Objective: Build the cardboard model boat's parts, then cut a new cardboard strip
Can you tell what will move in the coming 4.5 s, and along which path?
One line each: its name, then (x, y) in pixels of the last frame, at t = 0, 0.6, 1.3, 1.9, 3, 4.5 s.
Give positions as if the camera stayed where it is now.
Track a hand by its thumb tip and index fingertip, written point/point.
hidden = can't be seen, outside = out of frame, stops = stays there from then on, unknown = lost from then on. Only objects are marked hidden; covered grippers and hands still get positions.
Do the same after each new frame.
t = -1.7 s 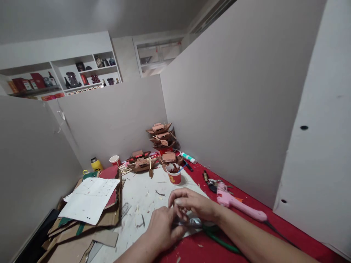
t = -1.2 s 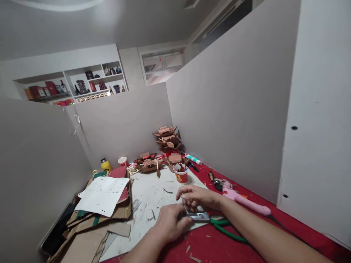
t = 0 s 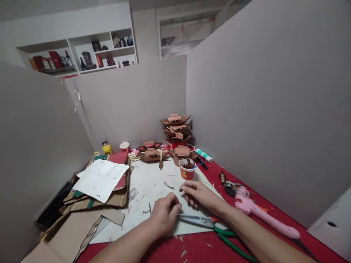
left hand: (178, 205)/(179, 209) (178, 207)/(181, 211) (191, 229)/(186, 219) (191, 221)/(186, 221) (180, 207)/(180, 217) (177, 207)/(178, 217)
right hand: (179, 186)/(181, 191) (178, 188)/(182, 193) (177, 194)/(183, 200) (179, 192)/(184, 199) (179, 193)/(182, 202) (178, 202)/(181, 209)

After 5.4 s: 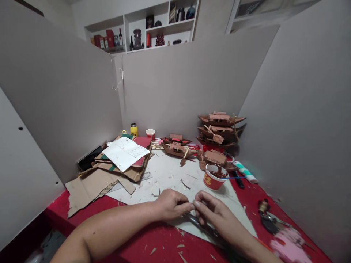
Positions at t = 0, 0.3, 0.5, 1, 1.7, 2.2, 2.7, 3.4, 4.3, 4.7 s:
red paper paint cup with brush: (215, 177) (215, 177) (215, 177) (215, 177) (219, 172) (212, 171) (158, 135) (161, 144) (158, 140) (158, 141)
left hand: (194, 207)/(187, 214) (195, 205)/(189, 214) (194, 200)/(186, 213) (191, 190)/(189, 211) (227, 179)/(222, 145) (219, 179)/(217, 147) (164, 136)/(154, 120) (165, 144)/(159, 131) (162, 144)/(155, 130) (156, 145)/(152, 131)
right hand: (192, 200)/(196, 209) (193, 200)/(196, 207) (195, 197)/(197, 201) (194, 197)/(197, 208) (189, 221)/(200, 225) (190, 217)/(200, 222) (190, 216)/(204, 223) (190, 215)/(196, 222) (189, 214)/(195, 220) (189, 217)/(196, 223)

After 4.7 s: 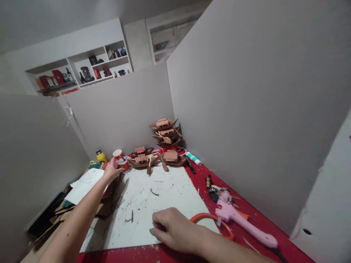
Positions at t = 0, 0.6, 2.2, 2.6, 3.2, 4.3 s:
white paper sheet with sketch: (84, 186) (84, 186) hidden (78, 181) (78, 181) (61, 182)
red and green cardboard sheet: (111, 168) (111, 168) (111, 168) (111, 168) (105, 186) (87, 171)
left hand: (123, 168)/(116, 157) (101, 207)/(92, 196) unknown
right hand: (155, 232)/(162, 235) (153, 237)/(157, 242) (155, 235)/(161, 243) stops

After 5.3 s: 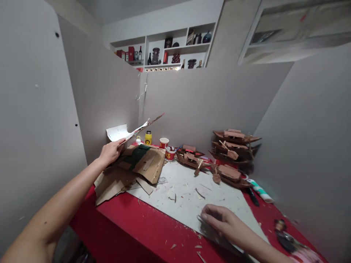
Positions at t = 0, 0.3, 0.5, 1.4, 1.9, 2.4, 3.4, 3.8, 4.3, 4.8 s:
white paper sheet with sketch: (124, 133) (122, 137) (124, 139) (128, 145) (116, 141) (117, 139) (128, 148) (127, 150) (124, 153) (124, 152)
red and green cardboard sheet: (139, 130) (138, 136) (138, 145) (148, 151) (131, 133) (131, 132) (148, 156) (143, 162) (137, 171) (144, 172)
folded brown cardboard with green tape: (146, 161) (146, 161) (146, 161) (150, 163) (139, 137) (140, 136) (154, 166) (153, 171) (151, 175) (164, 165)
long brown cardboard sheet with torn edge: (114, 184) (114, 184) (114, 184) (114, 184) (127, 174) (123, 170) (173, 193) (256, 231) (293, 239) (310, 212)
left hand: (122, 145)/(125, 139) (121, 150)/(125, 143) (121, 156)/(126, 147) (131, 161)/(133, 157) (125, 147)/(123, 147) (124, 148)/(122, 148) (129, 165)/(132, 160) (124, 169)/(130, 163) (117, 177)/(127, 169) (163, 157)/(167, 143)
right hand: (199, 212)/(205, 221) (173, 187)/(173, 183) (159, 171)/(159, 172) (152, 154)/(149, 158) (148, 165)/(146, 168) (138, 161)/(137, 162) unknown

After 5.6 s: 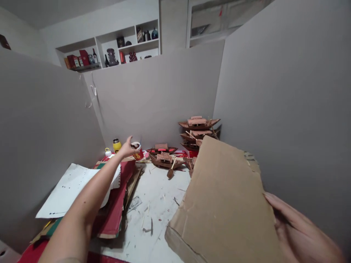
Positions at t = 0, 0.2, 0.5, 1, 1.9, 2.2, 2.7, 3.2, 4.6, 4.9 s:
red paper paint cup with brush: (137, 150) (123, 147) (126, 149) stops
long brown cardboard sheet with torn edge: (226, 206) (220, 200) (220, 193) (216, 211) outside outside (193, 257) (186, 253) stops
left hand: (138, 151)/(132, 137) (127, 147)/(118, 135) (130, 148)/(122, 137) (130, 146)/(123, 136) outside (193, 254)/(177, 220) (186, 223)/(171, 197) (185, 226)/(174, 206) (182, 221)/(177, 206) (183, 222)/(179, 208)
right hand: (251, 197)/(252, 191) (243, 193)/(244, 190) (242, 190)/(251, 197) unknown

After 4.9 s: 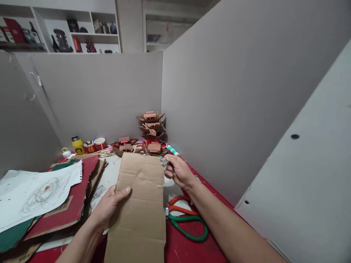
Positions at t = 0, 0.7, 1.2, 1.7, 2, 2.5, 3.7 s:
long brown cardboard sheet with torn edge: (138, 208) (141, 206) (148, 208) (146, 215) (148, 214) (137, 222) (137, 244)
left hand: (134, 188)/(134, 182) (137, 190)/(140, 188) (140, 192)/(145, 190) (140, 196)/(143, 195) (140, 198)/(144, 198) (133, 185)/(125, 168) (158, 175)/(150, 177)
right hand: (165, 153)/(169, 162) (158, 164)/(167, 170) (171, 150)/(180, 159) (165, 154)/(162, 156) (166, 154)/(165, 160) (156, 163)/(161, 169) (161, 157)/(157, 159)

